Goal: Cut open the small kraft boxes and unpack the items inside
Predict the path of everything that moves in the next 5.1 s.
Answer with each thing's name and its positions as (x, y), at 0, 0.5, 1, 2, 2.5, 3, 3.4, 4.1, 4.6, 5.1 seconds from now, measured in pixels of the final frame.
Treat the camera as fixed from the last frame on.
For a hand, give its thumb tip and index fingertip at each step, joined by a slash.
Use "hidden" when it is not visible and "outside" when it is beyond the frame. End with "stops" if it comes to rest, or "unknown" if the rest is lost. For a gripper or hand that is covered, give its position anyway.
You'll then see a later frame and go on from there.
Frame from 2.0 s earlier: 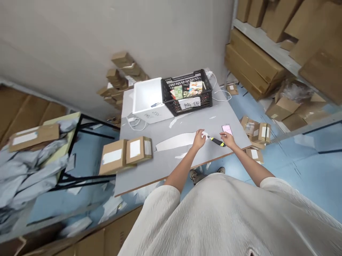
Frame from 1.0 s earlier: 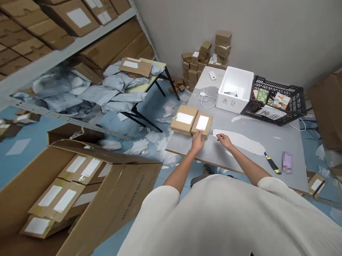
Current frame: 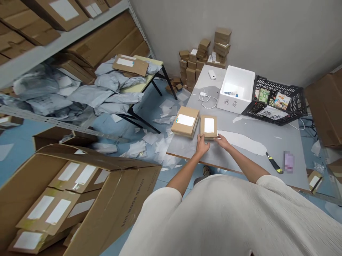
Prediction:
small kraft box with white labels: (209, 127) (226, 131) (251, 138) (246, 138) (244, 142) (244, 144) (248, 139) (246, 143) (248, 140) (245, 146)
left hand: (209, 143)/(206, 134) (223, 147)/(222, 138) (246, 153)/(245, 146) (249, 156)/(246, 148) (240, 149)/(237, 139) (240, 141)/(235, 133) (240, 135)/(237, 130) (239, 142)/(236, 135) (240, 138)/(236, 133) (238, 145)/(234, 135)
right hand: (214, 139)/(213, 136) (232, 140)/(232, 138) unknown

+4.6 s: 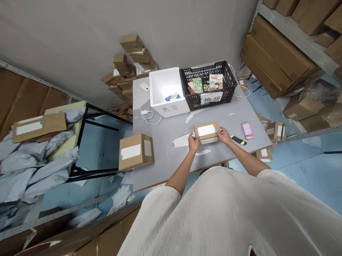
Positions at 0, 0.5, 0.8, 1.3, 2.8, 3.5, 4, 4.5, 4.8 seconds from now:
small kraft box with white labels: (207, 132) (208, 139) (209, 136) (208, 132) (207, 129) (193, 134) (205, 135) stops
left hand: (197, 136)/(193, 133) (200, 142)/(194, 135) (200, 135)/(192, 130) (199, 135)/(194, 131) (202, 133)/(203, 128) (185, 139)/(181, 132) (197, 142)/(195, 136) (203, 147)/(204, 139) (204, 148)/(204, 140)
right hand: (217, 132)/(219, 128) (218, 137)/(220, 131) (219, 134)/(221, 126) (219, 131)/(219, 131) (214, 130)/(215, 125) (203, 136)/(202, 133) (219, 137)/(217, 135) (236, 139)/(235, 137) (236, 141)/(236, 138)

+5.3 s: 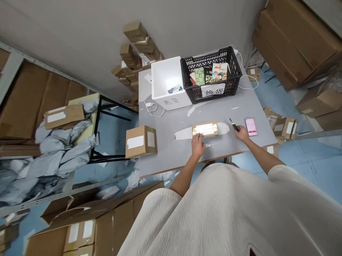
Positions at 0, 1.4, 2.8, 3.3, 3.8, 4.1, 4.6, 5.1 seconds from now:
black and yellow utility knife: (235, 127) (203, 128) (234, 126) (232, 132) (230, 128) (224, 129) (223, 136) (227, 131)
left hand: (202, 143)/(203, 134) (198, 144)/(201, 134) (206, 139)/(206, 132) (213, 136)/(214, 130) (212, 136)/(214, 130) (209, 137)/(211, 131) (209, 137)/(211, 131) (206, 130)/(208, 122)
right hand: (236, 131)/(236, 127) (206, 129)/(206, 129) (235, 128)/(234, 129) (233, 134)/(231, 134) (230, 130)/(229, 130) (226, 130)/(226, 132) (224, 136)/(227, 139) (228, 132)/(226, 131)

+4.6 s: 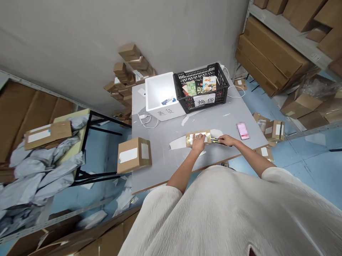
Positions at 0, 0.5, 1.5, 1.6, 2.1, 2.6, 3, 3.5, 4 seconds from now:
black and yellow utility knife: (217, 141) (221, 136) (221, 136) (221, 135) (213, 130) (206, 131) (209, 134) (215, 131) (214, 139)
left hand: (204, 144)/(206, 138) (201, 137)/(202, 129) (201, 136)/(202, 129) (201, 137)/(202, 129) (203, 142)/(200, 134) (196, 146)/(196, 140) (203, 138)/(195, 131) (202, 149)/(206, 134) (201, 144)/(205, 136)
right hand: (218, 142)/(221, 144) (222, 137)/(220, 137) (222, 138)/(219, 133) (222, 137)/(220, 132) (214, 133)/(214, 129) (207, 134)/(207, 131) (209, 137)/(209, 135) (213, 133)/(215, 133) (211, 137)/(213, 139)

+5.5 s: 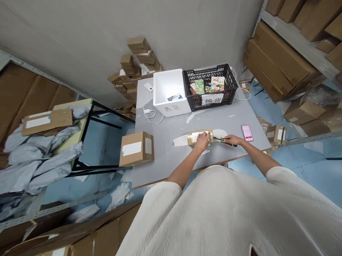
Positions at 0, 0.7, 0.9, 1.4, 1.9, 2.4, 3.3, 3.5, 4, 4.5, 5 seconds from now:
small kraft box with white labels: (200, 138) (201, 137) (201, 137) (201, 138) (201, 138) (202, 138) (211, 135) (214, 139) (212, 132) stops
black and yellow utility knife: (225, 142) (221, 138) (221, 138) (221, 138) (226, 132) (216, 133) (225, 132) (227, 127) (226, 126) (213, 131) (212, 130)
left hand: (206, 143)/(210, 134) (205, 137)/(207, 129) (206, 137)/(207, 128) (206, 137)/(207, 129) (206, 137)/(206, 130) (196, 146)/(189, 137) (204, 144)/(197, 135) (202, 138)/(197, 134) (203, 142)/(205, 135) stops
right hand: (222, 142)/(225, 143) (222, 141)/(219, 137) (222, 141)/(219, 136) (222, 140)/(219, 135) (227, 135)/(227, 130) (215, 136)/(216, 134) (224, 133)/(225, 133) (226, 131)/(227, 131) (226, 127)/(225, 126) (212, 132)/(212, 132) (210, 132)/(210, 131)

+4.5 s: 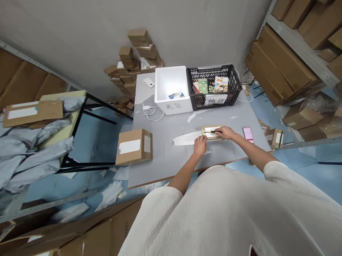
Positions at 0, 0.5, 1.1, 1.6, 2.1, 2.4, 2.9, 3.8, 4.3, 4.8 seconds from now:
black and yellow utility knife: (215, 132) (214, 131) (215, 131) (227, 129) (241, 129) (237, 133) (233, 132) (234, 139) (239, 142) (233, 137)
left hand: (205, 144)/(208, 136) (205, 144)/(208, 136) (206, 142)/(208, 135) (205, 142)/(206, 135) (208, 140)/(209, 134) (219, 140)/(219, 133) (218, 140)/(219, 134) (217, 139)/(218, 133) (217, 134)/(219, 128) (216, 132)/(218, 126)
right hand: (214, 133)/(214, 133) (213, 133)/(213, 132) (215, 132)/(216, 133) (228, 130)/(228, 131) (242, 131)/(243, 133) (239, 134)/(240, 137) (236, 133)/(234, 133) (235, 139)/(235, 141) (238, 139)/(238, 141) (235, 140)/(232, 135)

